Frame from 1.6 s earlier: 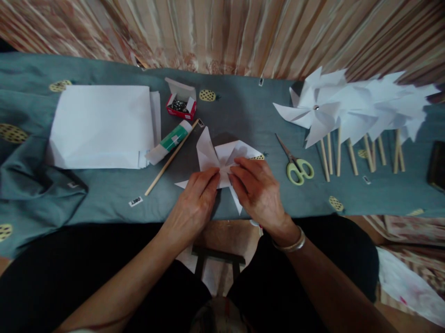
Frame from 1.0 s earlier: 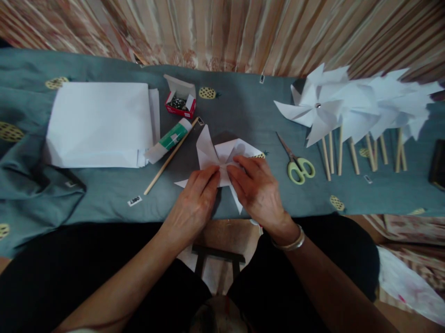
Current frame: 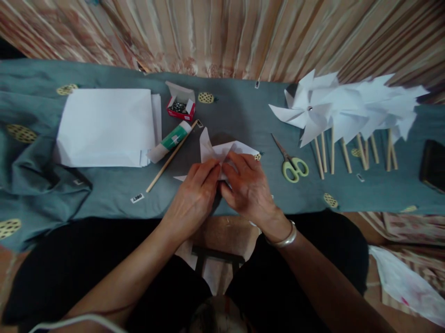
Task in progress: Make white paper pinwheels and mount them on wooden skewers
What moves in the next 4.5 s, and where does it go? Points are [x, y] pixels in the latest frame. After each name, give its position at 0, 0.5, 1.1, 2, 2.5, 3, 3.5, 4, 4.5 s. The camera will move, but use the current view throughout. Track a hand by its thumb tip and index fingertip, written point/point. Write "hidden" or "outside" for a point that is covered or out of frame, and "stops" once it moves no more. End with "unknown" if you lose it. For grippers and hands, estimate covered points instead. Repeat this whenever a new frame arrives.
white paper pinwheel: [221, 164] [221, 163] [222, 163] [224, 166] [227, 180] [223, 184] [231, 186] [227, 169] [245, 173]
left hand: [217, 182]/[226, 168] [190, 174]/[181, 147] [217, 176]/[217, 165] [178, 135]/[223, 156] [214, 170]/[222, 160] [231, 194]/[224, 175] [235, 193]/[230, 178] [235, 176]/[228, 162] [259, 180]/[245, 168]
right hand: [220, 181]/[219, 171] [224, 172]/[218, 172] [225, 172]/[218, 169] [210, 207]/[224, 169] [213, 233]/[227, 185] [218, 241]/[227, 191] [236, 250]/[233, 196] [266, 186]/[272, 154] [250, 177]/[248, 172]

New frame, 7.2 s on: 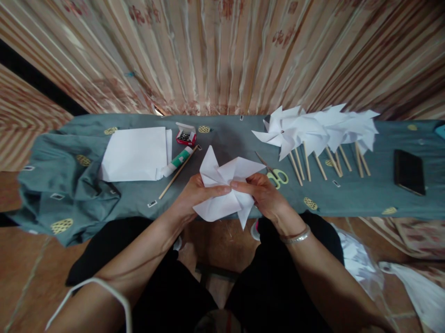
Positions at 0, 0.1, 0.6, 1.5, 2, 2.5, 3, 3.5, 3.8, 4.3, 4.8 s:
white paper pinwheel: [229, 185] [229, 185] [226, 180] [227, 184] [227, 185] [227, 185] [222, 180] [228, 186] [228, 186] [224, 181] [225, 180]
left hand: [234, 190]/[232, 182] [233, 189]/[231, 181] [228, 183]/[228, 174] [233, 188]/[230, 180] [231, 182]/[230, 181] [232, 187]/[229, 181] [225, 180]/[226, 173] [234, 189]/[230, 183] [232, 187]/[231, 180] [228, 181]/[224, 174] [227, 181]/[226, 176]
right hand: [230, 184]/[226, 182] [230, 183]/[226, 183] [230, 181]/[228, 182] [227, 182]/[227, 180] [227, 181]/[226, 179] [227, 181]/[227, 179] [234, 181]/[237, 171] [230, 182]/[231, 179] [230, 182]/[231, 178] [236, 190]/[231, 186] [237, 191]/[230, 188]

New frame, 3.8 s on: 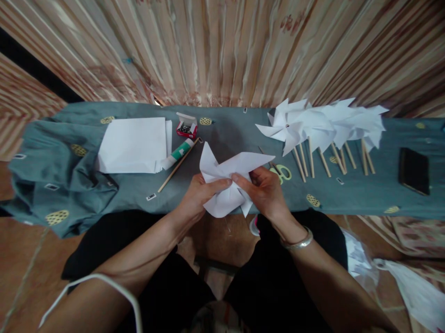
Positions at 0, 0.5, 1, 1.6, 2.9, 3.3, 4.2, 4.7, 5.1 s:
left hand: [235, 181]/[233, 174] [230, 174]/[226, 168] [230, 175]/[228, 170] [232, 175]/[228, 172] stops
right hand: [233, 176]/[233, 172] [238, 184]/[233, 179] [239, 185]/[232, 182] [237, 185]/[230, 182] [240, 184]/[232, 179] [242, 181]/[234, 177] [236, 185]/[229, 180] stops

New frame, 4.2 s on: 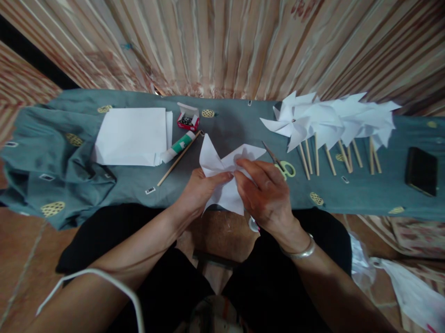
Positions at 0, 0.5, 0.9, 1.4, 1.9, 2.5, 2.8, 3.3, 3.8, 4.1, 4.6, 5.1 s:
left hand: [236, 175]/[235, 166] [236, 175]/[234, 168] [235, 173]/[234, 167] [230, 164]/[228, 161] [232, 166]/[230, 160] [235, 170]/[232, 165] [236, 170]/[232, 165] [238, 173]/[234, 166] [233, 166]/[228, 161] [233, 168]/[228, 161] [237, 176]/[233, 173] [241, 177]/[237, 174]
right hand: [239, 180]/[232, 175] [238, 181]/[231, 176] [238, 182]/[231, 174] [254, 176]/[245, 164] [238, 188]/[233, 186] [239, 176]/[237, 177] [239, 174]/[238, 176] [240, 174]/[239, 178] [238, 173]/[246, 163] [246, 169]/[250, 151] [236, 177]/[237, 166] [239, 172]/[242, 163]

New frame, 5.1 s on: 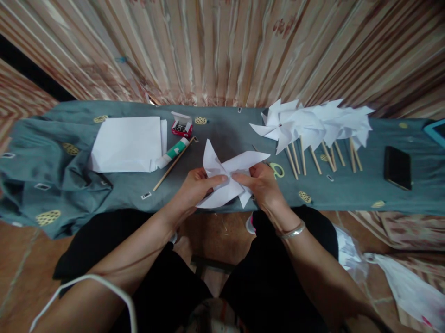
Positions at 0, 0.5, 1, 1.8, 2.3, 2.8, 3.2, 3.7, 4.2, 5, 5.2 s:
white paper pinwheel: [229, 177] [235, 169] [233, 169] [240, 159] [231, 171] [224, 172] [222, 170] [134, 134] [66, 122] [83, 118] [90, 117]
left hand: [231, 178]/[229, 177] [228, 174]/[227, 171] [228, 172]/[224, 170] [205, 145]/[230, 160] [236, 178]/[229, 171] [228, 176]/[221, 173] [225, 174]/[220, 169] [145, 143]/[136, 137] [75, 126]/[65, 121] [87, 122]/[86, 118] [93, 121]/[95, 118]
right hand: [230, 174]/[232, 166] [237, 170]/[238, 164] [235, 169]/[236, 163] [243, 159]/[243, 155] [234, 170]/[234, 162] [226, 173]/[228, 164] [224, 171]/[227, 160] [243, 157]/[236, 155] [199, 169]/[193, 168] [181, 130]/[179, 131] [180, 129]/[181, 132]

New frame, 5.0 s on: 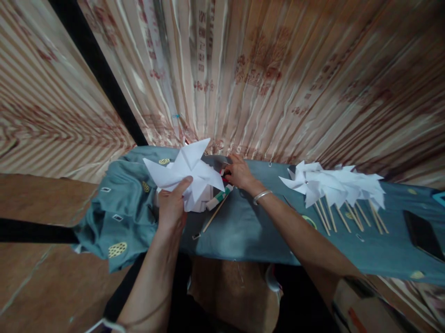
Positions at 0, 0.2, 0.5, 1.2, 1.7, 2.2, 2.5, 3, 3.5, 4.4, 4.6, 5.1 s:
left hand: [194, 177]/[188, 172] [196, 176]/[191, 171] [199, 175]/[195, 170] stops

